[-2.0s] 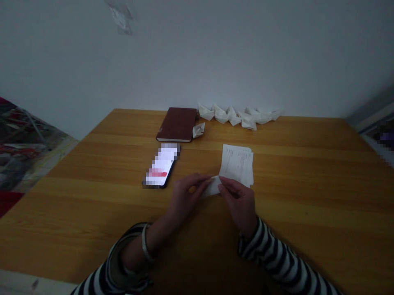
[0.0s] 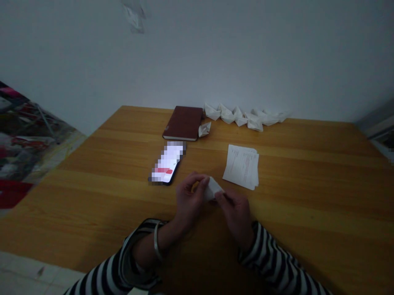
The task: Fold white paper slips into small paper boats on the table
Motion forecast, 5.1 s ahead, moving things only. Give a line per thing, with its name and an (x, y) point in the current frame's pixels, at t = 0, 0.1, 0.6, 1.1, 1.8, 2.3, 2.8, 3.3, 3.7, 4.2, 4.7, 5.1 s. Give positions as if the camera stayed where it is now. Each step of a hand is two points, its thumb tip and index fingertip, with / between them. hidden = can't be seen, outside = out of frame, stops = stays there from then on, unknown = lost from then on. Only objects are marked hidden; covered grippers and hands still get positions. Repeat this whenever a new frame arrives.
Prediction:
folded white paper slip: (213, 188) (214, 189) (211, 194) (208, 197) (211, 197) (202, 179) (216, 177) (222, 181) (223, 183) (217, 189) (214, 187) (219, 186)
left hand: (208, 179)/(210, 183) (209, 179)/(210, 183) (212, 181)/(215, 173) (209, 180)/(212, 184) (214, 182)/(215, 183) (196, 167)/(194, 172) (207, 171)/(212, 172) (213, 175)/(220, 175) (216, 189)/(219, 176) (212, 180)/(215, 182) (211, 177)/(212, 184) (216, 184)/(216, 188)
right hand: (216, 192)/(211, 201) (216, 193)/(213, 207) (217, 191)/(223, 209) (208, 200)/(207, 212) (216, 193)/(212, 199) (223, 186)/(220, 189) (222, 183)/(220, 193) (230, 179)/(228, 170) (233, 179)/(232, 165) (224, 185)/(222, 171) (223, 187)/(217, 184) (220, 190)/(221, 188)

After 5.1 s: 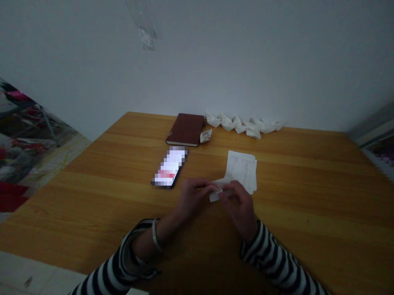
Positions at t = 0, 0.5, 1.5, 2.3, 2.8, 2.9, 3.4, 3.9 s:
folded white paper slip: (219, 189) (223, 187) (224, 190) (227, 186) (225, 191) stops
left hand: (217, 187)/(217, 191) (218, 184)/(221, 181) (218, 186)/(212, 188) (219, 183)/(224, 186) (220, 188)/(225, 188) (219, 187)/(225, 188) (220, 190)/(227, 191) (220, 191)/(228, 188)
right hand: (220, 193)/(222, 192) (227, 190)/(227, 193) (228, 192)/(226, 194) (231, 186)/(232, 187) (230, 192)/(223, 187) (232, 193)/(221, 187) (227, 193)/(221, 188) (228, 193)/(222, 190)

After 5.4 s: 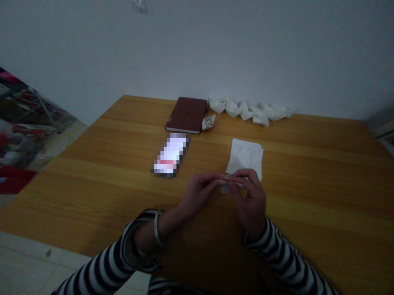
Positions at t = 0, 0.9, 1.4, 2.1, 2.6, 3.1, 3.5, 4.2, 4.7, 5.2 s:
folded white paper slip: (227, 184) (230, 182) (230, 185) (231, 187) (231, 190) (231, 190) (229, 191) (228, 192) (220, 177) (228, 191)
left hand: (226, 181)/(230, 180) (222, 175)/(226, 181) (226, 180)/(227, 181) (225, 178)/(227, 183) (227, 181)/(227, 187) (220, 172)/(228, 187) (232, 186)/(228, 193) (225, 181)/(225, 195) (215, 168)/(210, 186) (223, 182)/(219, 194)
right hand: (230, 182)/(226, 179) (235, 180)/(237, 187) (234, 182)/(237, 187) (235, 181)/(249, 172) (237, 183)/(242, 165) (239, 182)/(242, 170) (235, 183)/(239, 171) (228, 182)/(233, 164) (227, 189)/(230, 159) (223, 186)/(227, 164)

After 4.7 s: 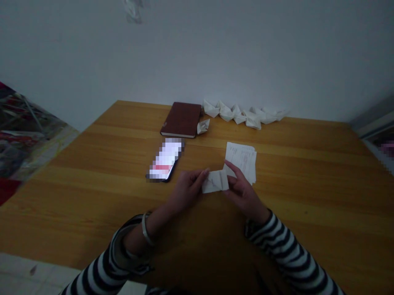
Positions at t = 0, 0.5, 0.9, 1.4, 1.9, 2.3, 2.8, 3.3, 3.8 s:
folded white paper slip: (215, 181) (223, 194) (213, 178) (221, 180) (223, 178) (224, 190) (221, 190) (218, 189) (216, 189)
left hand: (210, 172)/(206, 190) (218, 185)/(215, 197) (208, 170)/(202, 186) (209, 172)/(216, 185) (218, 179)/(219, 182) (221, 186)/(222, 190) (220, 183)/(226, 188) (217, 180)/(222, 188) (214, 175)/(218, 187)
right hand: (222, 192)/(225, 163) (218, 190)/(222, 167) (222, 187)/(225, 164) (224, 183)/(218, 179) (219, 185)/(216, 189) (222, 186)/(223, 172) (226, 188)/(218, 176) (225, 192)/(216, 177) (226, 194)/(214, 178)

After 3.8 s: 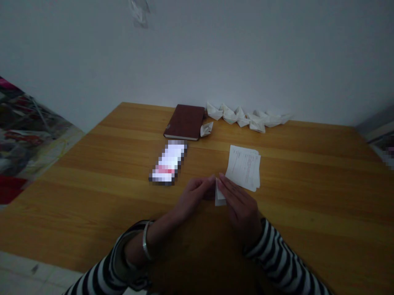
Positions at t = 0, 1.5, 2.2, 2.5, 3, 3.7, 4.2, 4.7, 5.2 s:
folded white paper slip: (220, 193) (218, 190) (219, 188) (219, 189) (220, 189) (223, 190) (220, 183) (218, 194) (223, 191)
right hand: (230, 198)/(218, 182) (231, 197)/(217, 182) (228, 188)/(224, 195) (224, 189)/(217, 197) (226, 187)/(221, 199) (227, 187)/(225, 199) (223, 195)/(222, 202) (219, 197)/(219, 200) (221, 195)/(216, 185)

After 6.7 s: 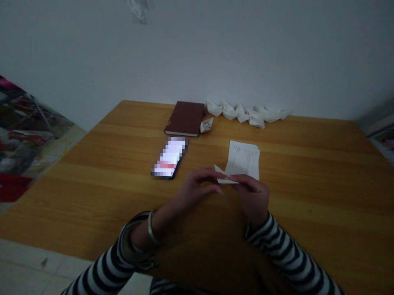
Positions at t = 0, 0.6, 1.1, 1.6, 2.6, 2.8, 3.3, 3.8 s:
folded white paper slip: (225, 176) (221, 174) (222, 178) (221, 179) (222, 181) (220, 185) (219, 187) (216, 191)
left hand: (224, 188)/(224, 179) (221, 178)/(213, 181) (221, 176)/(218, 171) (224, 179)/(218, 174) (222, 180)/(220, 172) (222, 183)/(221, 175) (216, 185)/(225, 179) unknown
right hand: (231, 182)/(230, 181) (228, 181)/(234, 187) (227, 179)/(230, 172) (226, 180)/(226, 168) (226, 179)/(229, 187) (225, 180)/(224, 181) (229, 184)/(228, 184) (225, 188)/(223, 187)

